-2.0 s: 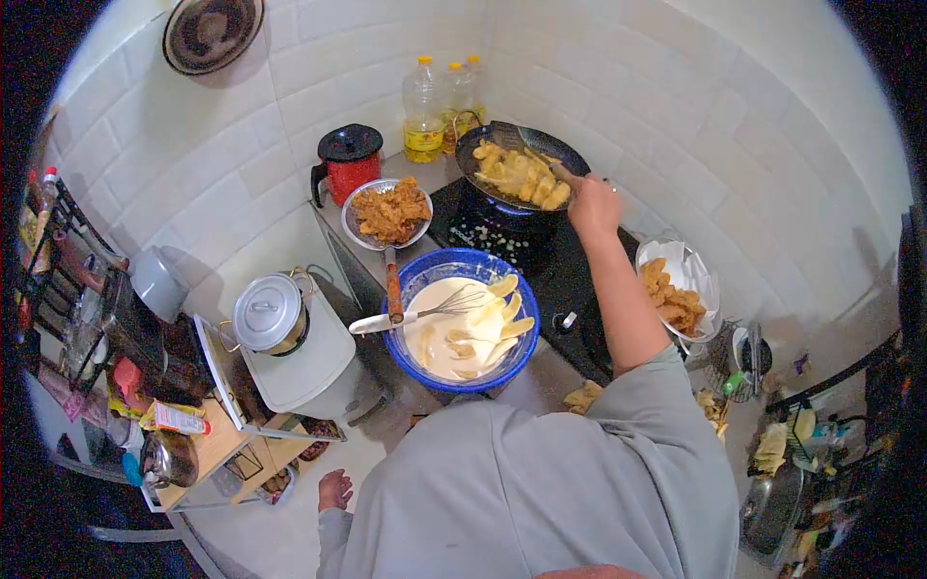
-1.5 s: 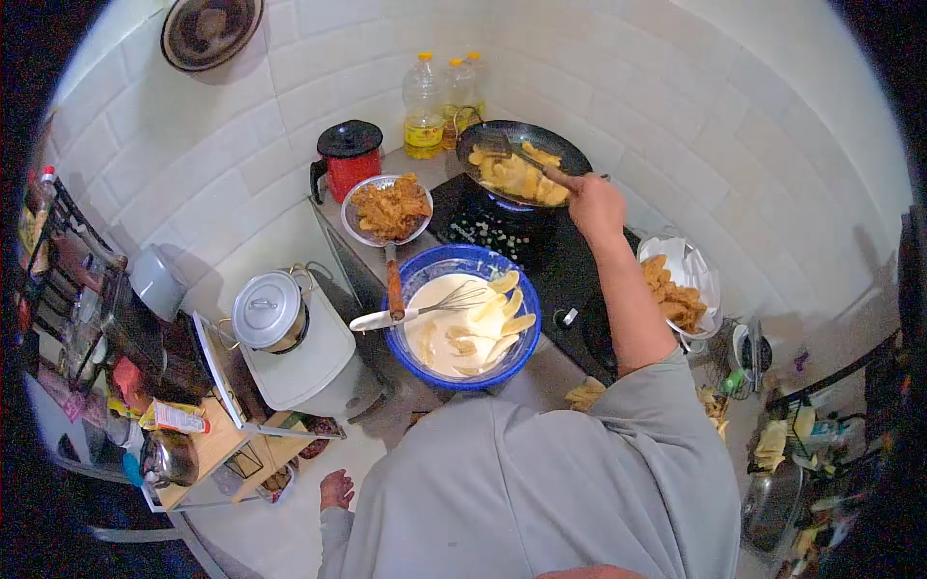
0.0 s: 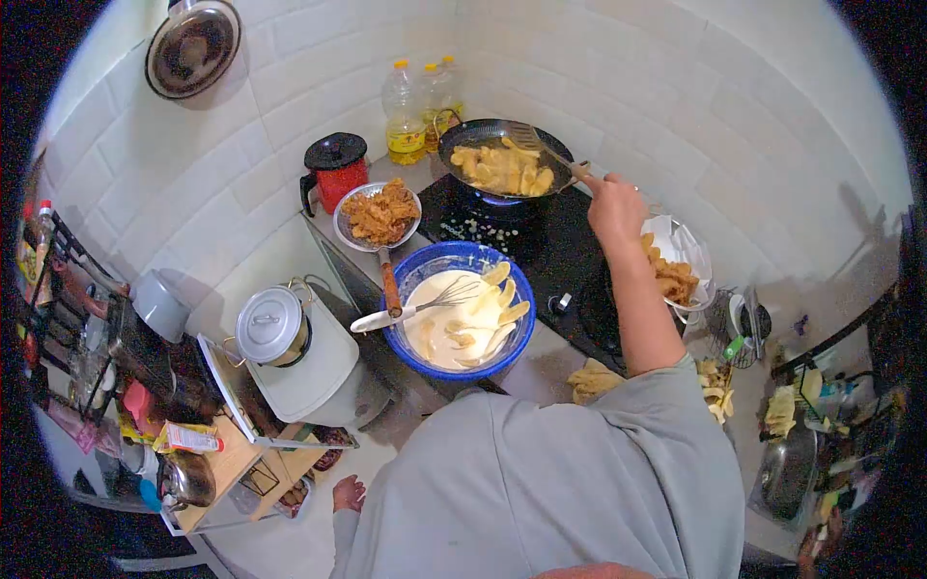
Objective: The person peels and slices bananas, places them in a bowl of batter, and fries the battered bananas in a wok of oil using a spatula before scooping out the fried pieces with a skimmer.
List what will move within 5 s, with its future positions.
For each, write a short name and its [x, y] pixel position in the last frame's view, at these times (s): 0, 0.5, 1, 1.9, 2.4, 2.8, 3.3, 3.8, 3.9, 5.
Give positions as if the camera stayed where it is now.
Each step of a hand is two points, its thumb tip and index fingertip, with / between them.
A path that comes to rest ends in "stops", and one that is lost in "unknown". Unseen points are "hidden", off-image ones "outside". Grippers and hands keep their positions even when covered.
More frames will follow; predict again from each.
slotted metal spatula with wooden handle: [558, 158] [559, 183] [562, 185] [563, 216] stops
left hand: [355, 475]/[357, 474] [359, 486]/[360, 482] [356, 481]/[358, 477] [366, 453]/[365, 447] [477, 415]/[477, 406] [561, 379]/[560, 370] [568, 381]/[565, 373] stops
right hand: [600, 190]/[587, 181] [605, 217]/[594, 207] [599, 219]/[586, 206] [570, 292]/[569, 273] [727, 427]/[728, 425] [696, 483]/[703, 483] [688, 479]/[694, 479] stops

